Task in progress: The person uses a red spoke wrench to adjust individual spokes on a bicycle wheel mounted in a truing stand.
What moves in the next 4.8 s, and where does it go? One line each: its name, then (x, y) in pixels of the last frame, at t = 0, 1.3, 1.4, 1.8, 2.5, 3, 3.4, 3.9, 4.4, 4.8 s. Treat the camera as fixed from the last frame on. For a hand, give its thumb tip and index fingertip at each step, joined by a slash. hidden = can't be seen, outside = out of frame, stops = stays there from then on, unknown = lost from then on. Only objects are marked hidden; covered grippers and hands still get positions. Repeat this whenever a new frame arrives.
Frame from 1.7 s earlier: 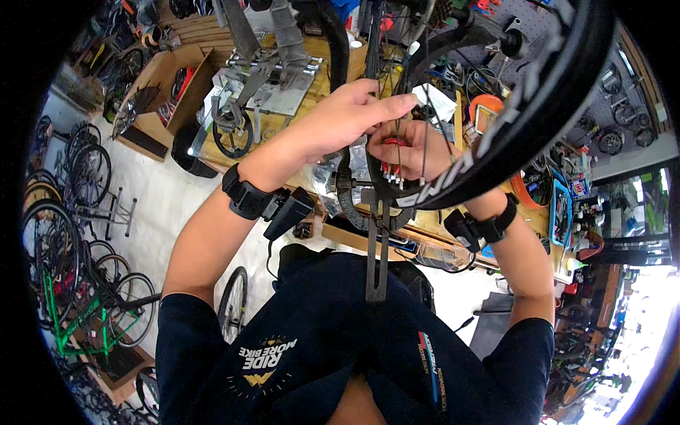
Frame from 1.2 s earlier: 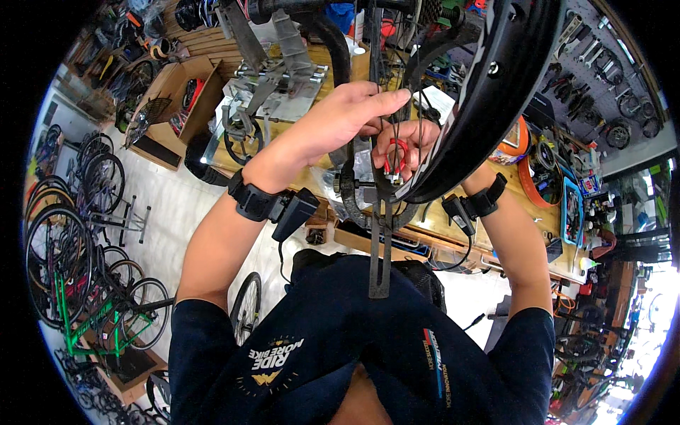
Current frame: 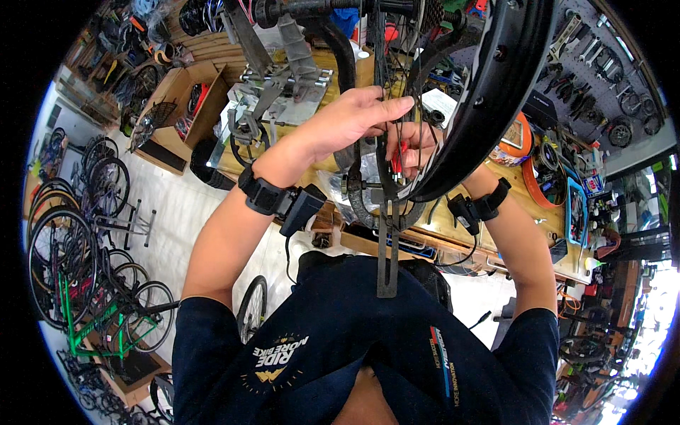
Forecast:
red spoke wrench: (398, 157) (404, 142) (404, 142) (403, 159) (404, 152) (409, 144) (389, 150) (395, 147) (399, 147) (398, 151)
black Warrior bicycle wheel: (462, 80) (468, 50) (467, 47) (452, 34) (455, 35) (452, 34) (457, 37) stops
left hand: (409, 103)/(404, 114) (415, 105)/(398, 118) (416, 104)/(397, 117) (420, 107)/(409, 121) (421, 112)/(402, 123) (422, 108)/(406, 125) (420, 109)/(407, 125) (419, 111)/(402, 126) stops
right hand: (397, 160)/(388, 157) (381, 152)/(388, 146) (381, 153)/(388, 146) (408, 150)/(396, 145) (402, 145)/(401, 149) (398, 143)/(398, 142) (388, 147)/(387, 146) (391, 150)/(386, 145) (394, 164)/(398, 157) (396, 163)/(394, 158)

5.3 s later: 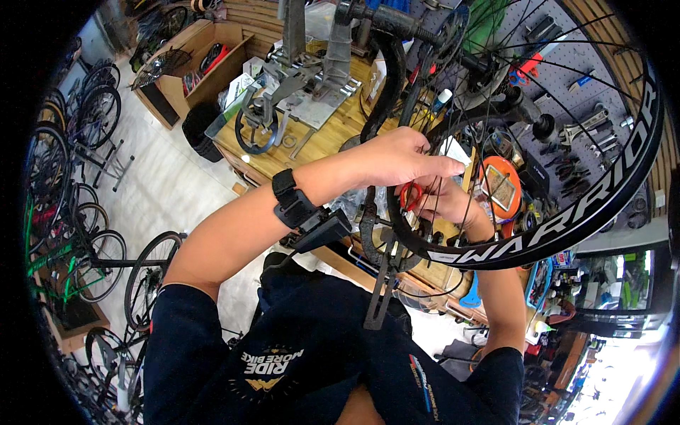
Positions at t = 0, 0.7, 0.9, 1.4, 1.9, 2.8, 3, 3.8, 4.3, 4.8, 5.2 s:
red spoke wrench: (410, 197) (410, 192) (409, 192) (407, 186) (410, 196) (404, 192) (409, 194) (434, 207) (425, 207) (419, 202) (415, 198)
black Warrior bicycle wheel: (518, 119) (517, 124) (517, 125) (514, 127) (515, 122) (517, 121) (515, 124) (514, 118) (513, 120) (514, 142) (506, 155)
left hand: (457, 170)/(433, 176) (455, 163)/(434, 180) (454, 165)/(435, 179) (451, 166)/(428, 175) (450, 166)/(429, 176) (444, 166)/(434, 175) (444, 165)/(436, 170) (445, 176)/(429, 167) (444, 176)/(428, 169) (430, 166)/(417, 164) (438, 167)/(415, 167)
right hand: (413, 202)/(401, 196) (397, 199)/(399, 190) (397, 197)/(400, 190) (394, 191)/(398, 175) (414, 198)/(400, 193) (410, 187)/(409, 181) (433, 170)/(436, 163) (438, 201)/(427, 190) (426, 203)/(415, 197) (404, 207)/(411, 205) (396, 203)/(399, 196)

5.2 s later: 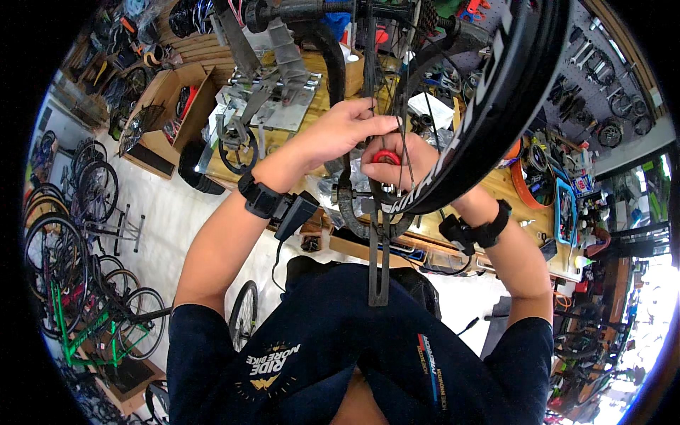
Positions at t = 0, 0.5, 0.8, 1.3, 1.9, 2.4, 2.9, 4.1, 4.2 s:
red spoke wrench: (386, 160) (382, 164) (377, 172) (382, 169) (386, 161) (396, 167) (393, 164) (382, 145) (382, 143)
black Warrior bicycle wheel: (464, 85) (449, 94) (439, 101) (437, 99) (458, 77) (473, 61) (481, 60) (448, 98) (451, 94)
left hand: (396, 122)/(379, 131) (393, 122)/(373, 129) (398, 147)/(366, 156) (394, 150)/(402, 150) (403, 169)/(396, 163) (391, 176)/(415, 157) (395, 177)/(408, 168) (386, 156)/(376, 153) (382, 150)/(376, 148)
right hand: (366, 171)/(370, 164) (378, 168)/(380, 168) (390, 172)/(395, 148) (431, 190)/(432, 183) (436, 189)/(438, 184) (432, 180)/(432, 176) (431, 177)/(433, 176) (404, 202)/(413, 185) (404, 208)/(413, 194)

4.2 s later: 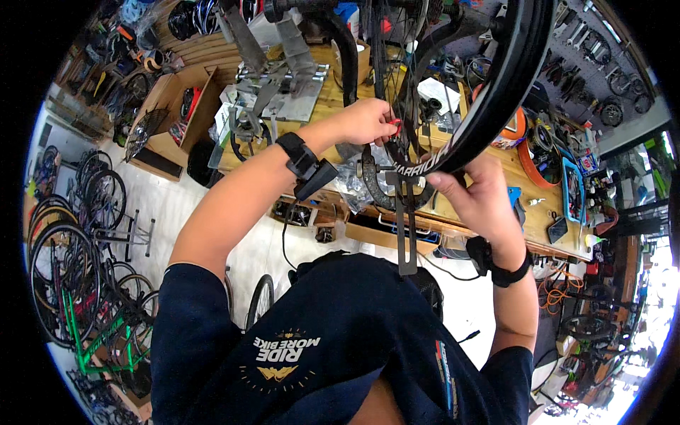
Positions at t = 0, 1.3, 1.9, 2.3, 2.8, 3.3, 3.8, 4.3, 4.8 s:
red spoke wrench: (396, 125) (411, 146) (414, 148) (416, 147) (464, 137) (431, 150) (426, 146) (416, 138) (406, 140)
black Warrior bicycle wheel: (462, 72) (463, 30) (478, 50) (483, 54) (488, 55) (476, 49) (477, 48) (472, 42) (471, 41)
left hand: (397, 131)/(391, 131) (400, 98)/(380, 85) (412, 100)/(400, 92) (418, 115)/(398, 97) (418, 110)/(397, 104) (432, 93)/(404, 126) (440, 93)/(405, 115) (437, 89)/(409, 117) (434, 95)/(406, 120)
right hand: (428, 177)/(435, 164) (413, 143)/(421, 139) (413, 141)/(417, 136) (418, 142)/(421, 138) (467, 131)/(465, 127) (429, 142)/(425, 130) (430, 139)/(422, 129) (413, 135)/(399, 130) (408, 140)/(396, 134)

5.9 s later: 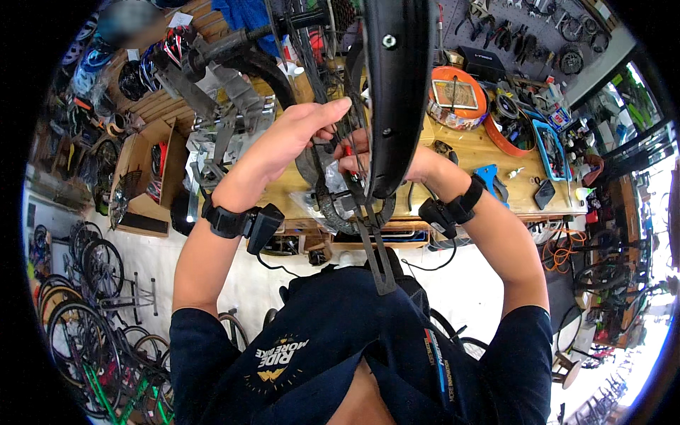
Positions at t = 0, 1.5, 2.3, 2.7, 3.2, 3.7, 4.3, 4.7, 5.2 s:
red spoke wrench: (350, 155) (365, 160) (351, 168) (360, 159) (347, 150) (353, 157) (358, 149) (352, 151) (345, 159)
black Warrior bicycle wheel: (367, 80) (407, 37) (412, 40) (411, 44) (363, 82) (373, 84) (392, 79) (390, 80) (354, 73)
left hand: (342, 102)/(339, 131) (361, 113)/(350, 132) (357, 115)/(344, 130) (355, 126)/(337, 135) (359, 153)/(339, 165) (359, 156)/(372, 145) (379, 155)/(360, 149) (372, 156)/(352, 163) (336, 166)/(337, 159)
right hand: (345, 165)/(341, 161) (352, 160)/(357, 161) (345, 164)/(361, 165) (345, 168)/(363, 174) (354, 175)/(352, 157) (385, 147)/(380, 143) (391, 153)/(387, 153) (402, 164)/(401, 163) (354, 154)/(354, 158)

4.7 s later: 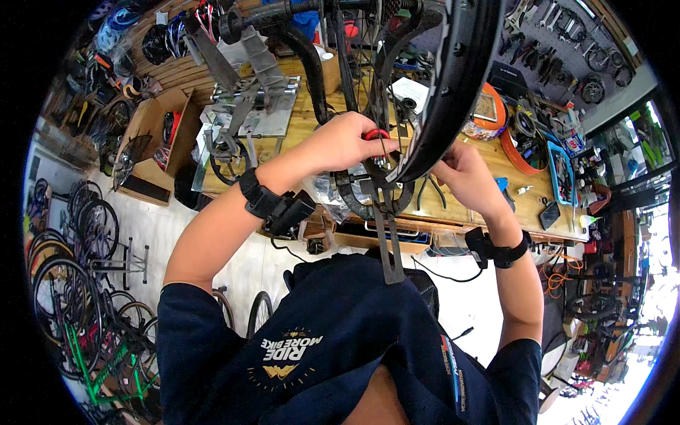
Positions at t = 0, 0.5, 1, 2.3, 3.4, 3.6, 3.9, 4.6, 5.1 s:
black Warrior bicycle wheel: (422, 76) (388, 64) (407, 55) (403, 62) (403, 62) (398, 72) (407, 68) (412, 67) (392, 28)
left hand: (396, 145)/(373, 151) (360, 148)/(361, 142) (413, 154)/(345, 24) (337, 180)/(317, 170) (317, 179)/(306, 153) (317, 117)/(328, 96) (321, 100)/(350, 101) (345, 125)/(323, 96) (322, 91)/(350, 107)
right hand: (424, 158)/(422, 157) (379, 140)/(377, 145) (417, 83)/(414, 99) (449, 157)/(438, 157) (437, 161)/(428, 162) (454, 190)/(444, 189) (465, 224)/(456, 225) (431, 241)/(429, 241) (426, 244)/(421, 244)

